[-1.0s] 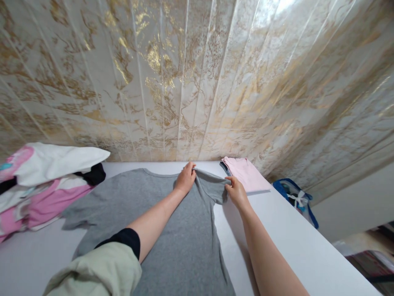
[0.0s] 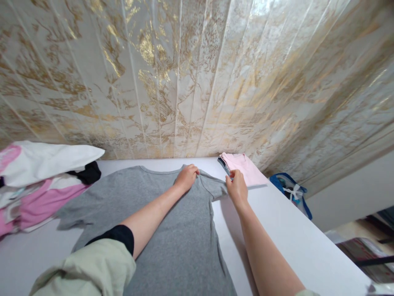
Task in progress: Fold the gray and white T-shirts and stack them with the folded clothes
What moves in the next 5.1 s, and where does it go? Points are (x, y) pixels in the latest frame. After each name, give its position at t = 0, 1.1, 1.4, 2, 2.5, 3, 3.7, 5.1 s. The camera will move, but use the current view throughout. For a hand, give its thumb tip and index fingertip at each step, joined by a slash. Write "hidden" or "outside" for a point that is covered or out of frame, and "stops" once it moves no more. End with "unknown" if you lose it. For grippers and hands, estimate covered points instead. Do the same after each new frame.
gray T-shirt: (166, 224) (164, 227) (164, 228) (164, 227) (160, 224) (160, 222) (161, 228) (148, 273)
left hand: (195, 173)/(201, 175) (207, 186)/(207, 177) unknown
right hand: (230, 177)/(231, 173) (229, 188)/(231, 193) (227, 188)/(230, 193) (226, 198)/(225, 186) (225, 182)/(223, 182) (224, 173)/(222, 171) (209, 184)/(207, 174) (237, 284)/(243, 290)

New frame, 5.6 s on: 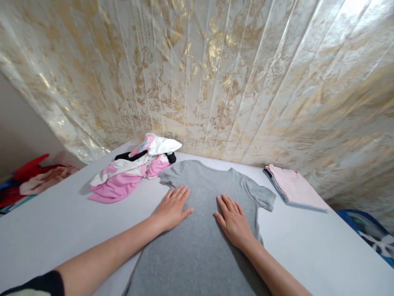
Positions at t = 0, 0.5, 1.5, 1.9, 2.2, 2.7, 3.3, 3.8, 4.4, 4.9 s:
gray T-shirt: (203, 224) (203, 224) (208, 216) (208, 216) (209, 217) (208, 217) (211, 221) stops
left hand: (194, 208)/(192, 191) (207, 233)/(207, 211) (171, 173)/(172, 167) (168, 171)/(170, 162) (167, 166)/(168, 163) (165, 164)/(164, 156) (185, 182)/(185, 173) (205, 181)/(204, 172) (212, 179)/(206, 169) (211, 179)/(206, 170)
right hand: (216, 212)/(217, 197) (221, 201)/(220, 190) unknown

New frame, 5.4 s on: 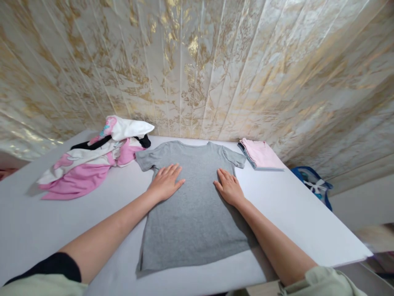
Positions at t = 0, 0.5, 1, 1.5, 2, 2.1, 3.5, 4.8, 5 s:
gray T-shirt: (194, 199) (194, 199) (194, 199) (194, 199) (194, 199) (194, 199) (194, 199) (194, 199) (193, 189)
left hand: (183, 179)/(181, 168) (174, 194)/(172, 179) (162, 228)/(164, 205) (184, 196)/(181, 178) (181, 199)/(182, 182) (175, 198)/(178, 181) (156, 243)/(160, 241) (218, 167)/(214, 159) (228, 169)/(225, 160)
right hand: (216, 181)/(218, 170) (229, 203)/(227, 190) (232, 230)/(229, 210) (201, 190)/(201, 177) (201, 202)/(197, 186) (207, 206)/(202, 190) (248, 234)/(239, 219) (245, 164)/(246, 164) (244, 161)/(248, 164)

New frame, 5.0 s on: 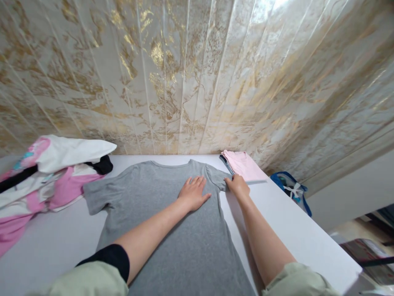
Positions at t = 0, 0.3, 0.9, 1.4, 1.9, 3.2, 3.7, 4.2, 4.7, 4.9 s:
left hand: (211, 192)/(207, 179) (210, 194)/(208, 182) (191, 173)/(194, 169) (190, 181)/(196, 178) (193, 187)/(199, 186) (191, 181)/(193, 176) (190, 180)/(193, 175) (188, 180)/(194, 179) (185, 179)/(190, 178) (196, 178)/(201, 174)
right hand: (228, 178)/(232, 180) (228, 175)/(229, 175) (219, 175)/(215, 171) (211, 189)/(213, 197) (208, 193)/(208, 197) (201, 176)/(201, 168) (206, 181)/(203, 174) (217, 198)/(211, 195) (218, 196)/(213, 194) (215, 195)/(210, 191)

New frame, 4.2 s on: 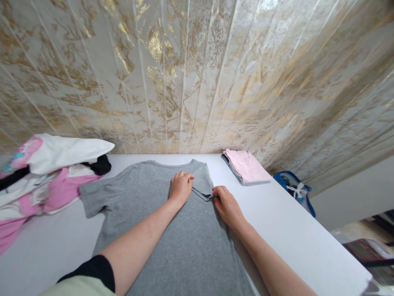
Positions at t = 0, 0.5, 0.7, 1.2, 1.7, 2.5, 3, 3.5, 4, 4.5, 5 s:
left hand: (188, 180)/(194, 179) (186, 179)/(191, 179) (197, 179)/(202, 174) (210, 178)/(209, 169) (211, 180)/(209, 170) (211, 181)/(208, 169) (203, 196)/(201, 182) (204, 197)/(201, 180) (135, 193)/(142, 185) (96, 188)/(96, 187) (98, 185)/(94, 187)
right hand: (219, 200)/(212, 196) (220, 197)/(214, 195) (217, 197)/(211, 192) (219, 197)/(217, 198) (216, 200)/(213, 198) (210, 203)/(206, 196) (210, 201)/(206, 192) (192, 173)/(196, 168) (190, 178)/(196, 169) (140, 186)/(144, 173) (110, 204)/(114, 187)

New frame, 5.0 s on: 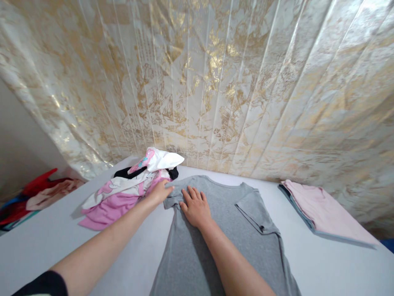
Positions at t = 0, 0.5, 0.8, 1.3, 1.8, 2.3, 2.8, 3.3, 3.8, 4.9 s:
gray T-shirt: (220, 235) (220, 231) (219, 224) (219, 227) (220, 233) (220, 234) (219, 236) (219, 236) (219, 238) (220, 247)
left hand: (174, 185)/(171, 186) (174, 183)/(172, 187) (169, 180)/(168, 182) (172, 179)/(172, 176) (193, 194)/(197, 188) (197, 177)/(193, 179) (190, 175)/(194, 173) (190, 178)/(194, 179) (190, 177)/(193, 176) (199, 194)/(199, 180)
right hand: (180, 202)/(182, 190) (184, 194)/(185, 187) (187, 186)/(190, 177) (187, 182)/(190, 175) (201, 182)/(200, 183) (200, 190)/(197, 177) (204, 187)/(203, 187) (204, 189)/(202, 190) (205, 190)/(204, 190) (240, 197)/(243, 192)

